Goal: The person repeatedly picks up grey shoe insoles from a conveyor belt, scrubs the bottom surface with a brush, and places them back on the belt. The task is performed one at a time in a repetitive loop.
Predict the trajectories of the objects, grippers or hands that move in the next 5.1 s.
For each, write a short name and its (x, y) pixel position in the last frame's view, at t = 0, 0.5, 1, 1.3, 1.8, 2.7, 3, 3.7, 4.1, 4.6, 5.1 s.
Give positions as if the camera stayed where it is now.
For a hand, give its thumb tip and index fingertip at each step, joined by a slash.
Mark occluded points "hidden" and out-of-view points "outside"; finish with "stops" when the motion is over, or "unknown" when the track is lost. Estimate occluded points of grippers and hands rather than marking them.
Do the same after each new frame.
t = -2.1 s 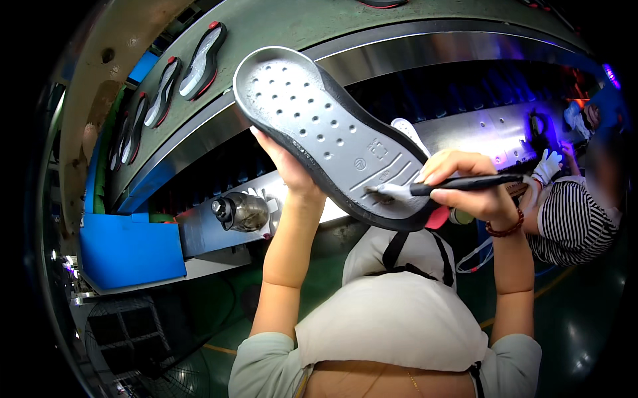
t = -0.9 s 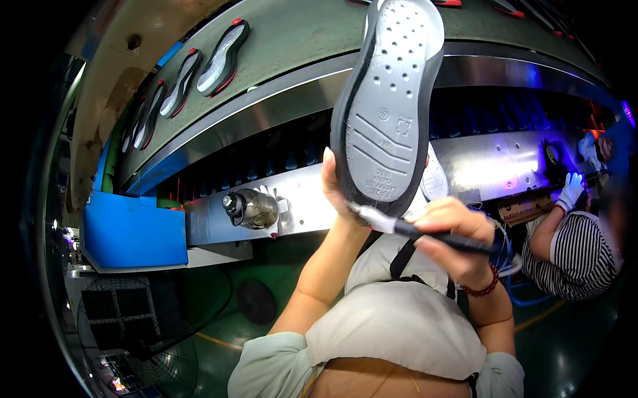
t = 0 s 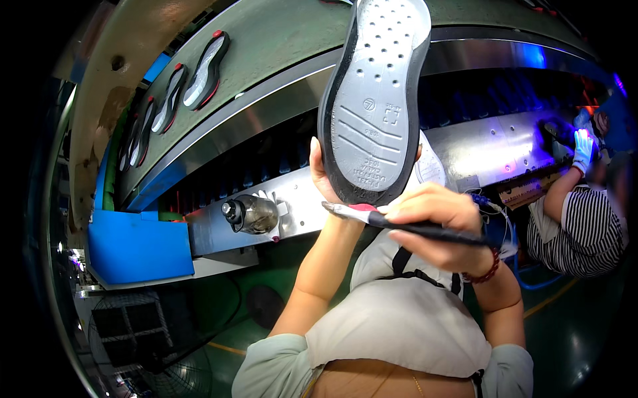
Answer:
black-handled brush with tube: (404, 224) (425, 237) (443, 223) (463, 232) (477, 192) (434, 115) (431, 212) (444, 149) (450, 196) (454, 182) (468, 173)
grey sole with black rim and red tip: (374, 101) (389, 102) (435, 159) (431, 204) (416, 195) (413, 171) (385, 164) (396, 160) (354, 126) (339, 114) (339, 108)
left hand: (313, 141)/(368, 104) (316, 134)/(340, 121) (377, 138)/(406, 136) (402, 170)/(421, 169) (356, 173)/(384, 169) (363, 138)/(421, 134) (334, 138)/(387, 127) (337, 134)/(390, 122) (297, 129)/(371, 89) (270, 121)/(329, 64) (274, 110)/(321, 74)
right hand: (401, 229)/(397, 213) (421, 251)/(415, 238) (443, 237)/(434, 229) (458, 245)/(451, 240) (477, 207)/(469, 197) (426, 118)/(423, 110) (423, 212)/(420, 201) (433, 159)/(426, 147) (440, 209)/(435, 197) (446, 194)/(441, 180) (470, 185)/(462, 173)

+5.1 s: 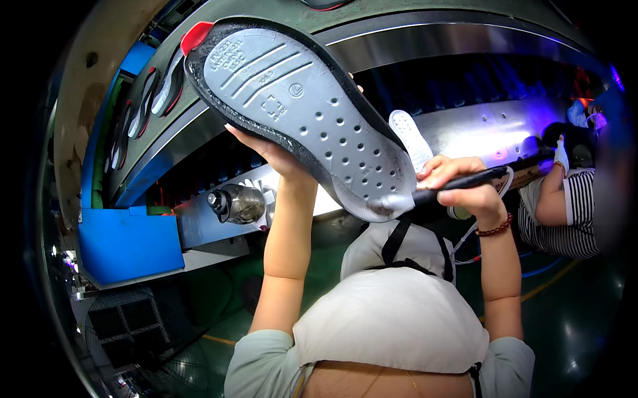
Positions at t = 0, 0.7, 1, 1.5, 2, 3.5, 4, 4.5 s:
black-handled brush with tube: (439, 189) (421, 203) (429, 199) (460, 192) (465, 181) (455, 162) (452, 167) (445, 158)
grey sole with black rim and red tip: (302, 117) (394, 123) (405, 157) (392, 176) (384, 175) (289, 105) (200, 43) (200, 43)
grey sole with black rim and red tip: (327, 3) (327, 3) (327, 3) (327, 3) (327, 3) (327, 3) (327, 3) outside
left hand: (232, 127)/(285, 78) (347, 133)/(376, 124) (377, 146)/(396, 149) (377, 162)/(384, 160) (347, 169)/(361, 164) (246, 124)/(288, 108) (184, 72)/(207, 70) (322, 4)/outside
right hand: (440, 202)/(432, 189) (416, 222)/(407, 210) (428, 216)/(415, 209) (454, 208)/(438, 204) (460, 196)/(452, 190) (470, 166)/(460, 152) (463, 169)/(455, 160) (452, 156)/(445, 151)

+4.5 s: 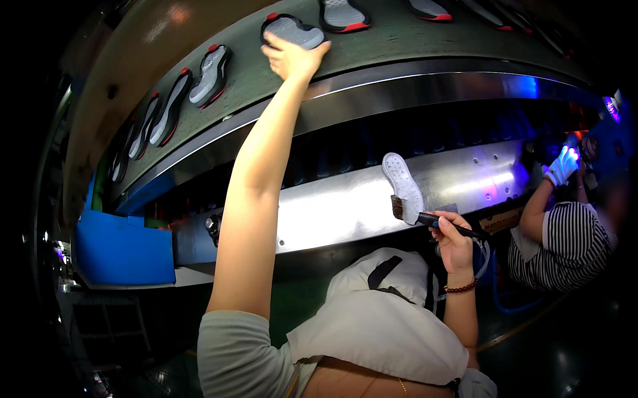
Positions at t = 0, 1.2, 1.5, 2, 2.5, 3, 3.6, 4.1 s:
black-handled brush with tube: (435, 221) (470, 201) (482, 200) (416, 191) (392, 254) (394, 233) (407, 236) (422, 230)
grey sole with black rim and red tip: (292, 32) (269, 47) stops
grey sole with black rim and red tip: (344, 14) (376, 84) (347, 145) (366, 208) (342, 199) (358, 212) (331, 177) (328, 174)
left hand: (326, 49)/(262, 38) (362, 126)/(354, 108) (312, 194)/(338, 172) (308, 183)/(360, 170) (290, 183)/(334, 162) (293, 187)/(344, 162) (261, 168)/(314, 135) (250, 157)/(292, 128)
right hand: (442, 220)/(435, 214) (472, 203)/(473, 195) (484, 200)/(484, 191) (418, 192)/(415, 183) (381, 253)/(379, 248) (383, 239)/(378, 226) (401, 249)/(391, 232) (417, 244)/(412, 230)

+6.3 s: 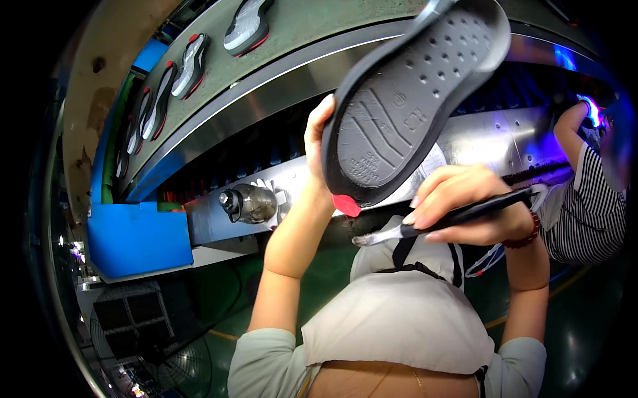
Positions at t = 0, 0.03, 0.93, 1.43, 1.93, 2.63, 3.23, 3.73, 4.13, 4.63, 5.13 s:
black-handled brush with tube: (439, 221) (446, 198) (472, 166) (445, 159) (421, 112) (423, 137) (428, 151) (452, 150) (449, 163) (437, 148) (467, 171)
grey sole with black rim and red tip: (411, 102) (421, 117) (408, 165) (382, 162) (401, 165) (394, 159) (357, 122) (333, 107) (328, 104) (374, 72) (421, 95)
left hand: (333, 102)/(371, 97) (342, 101)/(380, 100) (359, 140)/(385, 143) (333, 133)/(386, 125) (351, 135)/(408, 132) (336, 130)/(398, 118) (295, 119)/(352, 88) (266, 114)/(325, 59) (262, 108)/(315, 58) (328, 120)/(362, 96) (362, 110)/(392, 112)
right hand: (437, 218)/(431, 204) (445, 216)/(438, 202) (467, 186)/(460, 172) (446, 168)/(442, 152) (413, 113)/(411, 105) (410, 143)/(406, 130) (422, 163)/(419, 147) (436, 162)/(434, 146) (440, 179)/(435, 164) (433, 156)/(428, 142) (467, 192)/(457, 179)

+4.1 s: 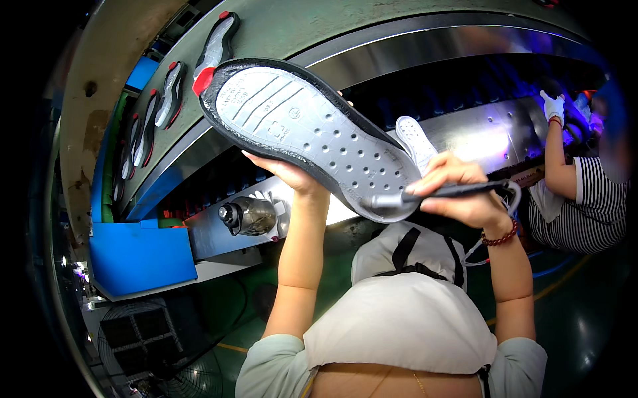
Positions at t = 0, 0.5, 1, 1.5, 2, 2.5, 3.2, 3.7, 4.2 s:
black-handled brush with tube: (436, 193) (421, 182) (451, 209) (448, 199) (473, 190) (483, 193) (482, 162) (412, 142) (417, 134)
grey sole with black rim and red tip: (309, 137) (355, 97) (405, 121) (413, 178) hidden hidden hidden (391, 158) (387, 158)
left hand: (242, 149)/(293, 87) (310, 153)/(345, 122) (344, 142)/(376, 140) (379, 162)/(398, 173) unknown
right hand: (426, 209)/(420, 195) (417, 191)/(412, 176) (450, 229)/(439, 219) (449, 215)/(438, 209) (472, 208)/(461, 198) (481, 208)/(472, 201) (477, 176)/(464, 164) (393, 137)/(403, 153) (406, 139)/(408, 128)

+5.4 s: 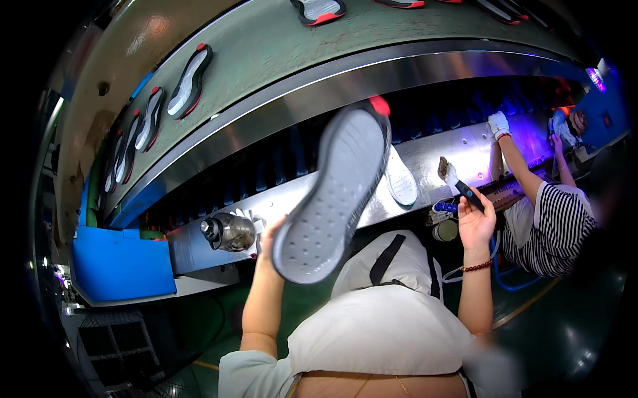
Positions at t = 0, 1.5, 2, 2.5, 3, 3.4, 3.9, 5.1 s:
black-handled brush with tube: (465, 191) (453, 196) (459, 192) (421, 179) (377, 155) (400, 213) (394, 171) (438, 220)
grey sole with black rim and red tip: (336, 194) (266, 42) stops
grey sole with black rim and red tip: (319, 9) (363, 23) (334, 113) (356, 195) (371, 200) (341, 198) (354, 195) hidden
left hand: (280, 213)/(309, 206) (359, 34)/(346, 22) (306, 157)/(337, 138) (306, 173)/(353, 159) (318, 176)/(359, 159) (283, 178)/(319, 156) (288, 172)/(327, 149) unknown
right hand: (483, 196)/(470, 187) (450, 198)/(450, 189) (459, 193)/(459, 183) (422, 184)/(417, 169) (368, 163)/(363, 151) (392, 227)/(384, 216) (384, 183)/(378, 174) (437, 233)/(431, 223)

